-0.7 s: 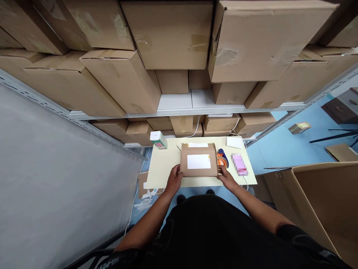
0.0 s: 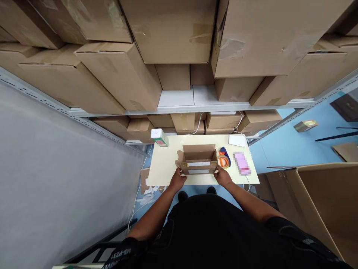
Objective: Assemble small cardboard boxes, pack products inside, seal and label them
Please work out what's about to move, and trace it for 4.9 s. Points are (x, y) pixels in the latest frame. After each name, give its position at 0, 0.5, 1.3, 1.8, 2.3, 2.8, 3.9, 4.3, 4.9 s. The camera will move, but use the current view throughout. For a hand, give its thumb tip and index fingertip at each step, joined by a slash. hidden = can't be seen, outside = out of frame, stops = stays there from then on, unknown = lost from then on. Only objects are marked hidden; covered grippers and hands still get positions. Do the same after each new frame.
small brown cardboard box with white labels: (199, 160) (199, 161) (199, 163) (199, 162) (200, 161) (185, 186) outside outside outside
left hand: (187, 177)/(185, 169) (178, 168)/(180, 166) (184, 173)/(182, 162) (183, 170)/(182, 164) (183, 174)/(181, 166) (173, 219)/(171, 209) unknown
right hand: (216, 174)/(214, 169) (219, 166)/(217, 164) (215, 173)/(214, 162) (214, 167)/(215, 162) (219, 162)/(214, 161) (203, 176)/(201, 175) unknown

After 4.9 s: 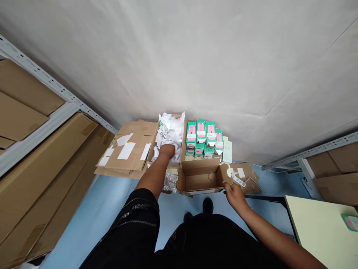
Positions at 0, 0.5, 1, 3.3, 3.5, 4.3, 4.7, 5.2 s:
small brown cardboard box with white labels: (201, 176) (196, 182) (190, 189) outside hidden outside outside outside
small wad of white packing paper: hidden (164, 143) (157, 140) outside outside outside outside outside
left hand: (174, 152)/(173, 149) (170, 146)/(168, 147) (158, 143)/(160, 140) unknown

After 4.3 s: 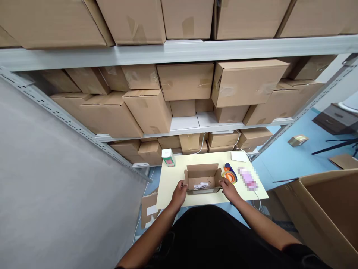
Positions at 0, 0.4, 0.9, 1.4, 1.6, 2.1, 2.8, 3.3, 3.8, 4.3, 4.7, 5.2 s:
small brown cardboard box with white labels: (202, 179) (206, 175) (205, 171) stops
white and green product carton: (168, 157) (168, 157) (168, 157) (168, 156) (168, 156) (166, 157) (204, 171) (203, 175) (203, 177) (202, 178) (202, 179) (203, 181)
left hand: (187, 184)/(187, 182) (189, 182)/(187, 180) (173, 166)/(168, 163) (174, 155)/(167, 153) (173, 155)/(167, 153) (159, 155)/(152, 157) (193, 169)/(187, 171) (193, 173)/(191, 173) (193, 178)/(191, 179) (192, 180)/(190, 180) (194, 181)/(190, 179) (197, 183)/(192, 182)
right hand: (220, 180)/(219, 179) (221, 177)/(219, 177) (221, 176)/(220, 175) (219, 180)/(219, 176) (220, 179)/(221, 176) (225, 175)/(224, 174) (217, 167)/(215, 172) (215, 172)/(217, 172) (215, 174)/(216, 170) (214, 175)/(214, 170) (214, 177)/(214, 174) (213, 181)/(214, 179)

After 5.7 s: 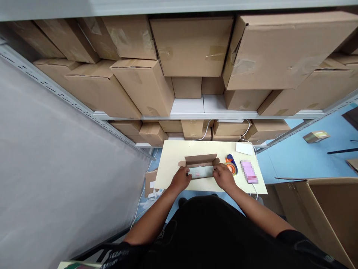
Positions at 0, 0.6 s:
left hand: (190, 175)/(189, 172) (186, 178)/(182, 170)
right hand: (215, 171)/(214, 169) (220, 177)/(220, 169)

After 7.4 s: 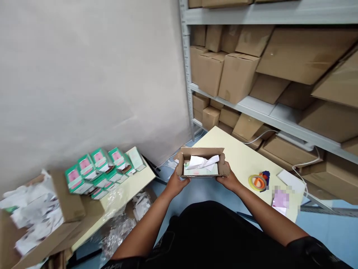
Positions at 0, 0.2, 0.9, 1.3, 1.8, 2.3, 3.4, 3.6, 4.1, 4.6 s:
small brown cardboard box with white labels: hidden (215, 159) (228, 157) (229, 156) (230, 155) (230, 155) (230, 155) (230, 155) (228, 156) (228, 158)
white and green product carton: hidden (215, 165) (226, 157) (228, 155) (229, 153) (229, 153) hidden hidden hidden hidden
crumpled white packing paper: hidden (219, 156) (232, 152) (233, 151) (234, 147) (234, 147) (234, 147) (234, 147) hidden hidden

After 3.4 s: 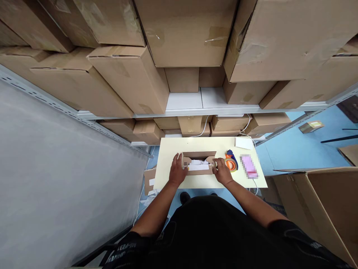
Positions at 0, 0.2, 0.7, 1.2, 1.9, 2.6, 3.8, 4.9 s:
blue and orange tape dispenser: (231, 161) (231, 161) (231, 161) (229, 159) (228, 160) (214, 155) (200, 162) (205, 164)
left hand: (186, 167)/(183, 153) (186, 166)/(185, 150) (186, 169)/(189, 163) (185, 170)/(187, 162) (186, 170)/(188, 162) (186, 170)/(188, 163) (186, 161)/(188, 163) (174, 166)/(176, 166)
right hand: (215, 167)/(213, 159) (215, 167)/(215, 154) (214, 169)/(210, 164) (224, 167)/(224, 163) (232, 162)/(235, 162) (216, 160)/(218, 150) (204, 167)/(199, 157) (209, 170)/(203, 159)

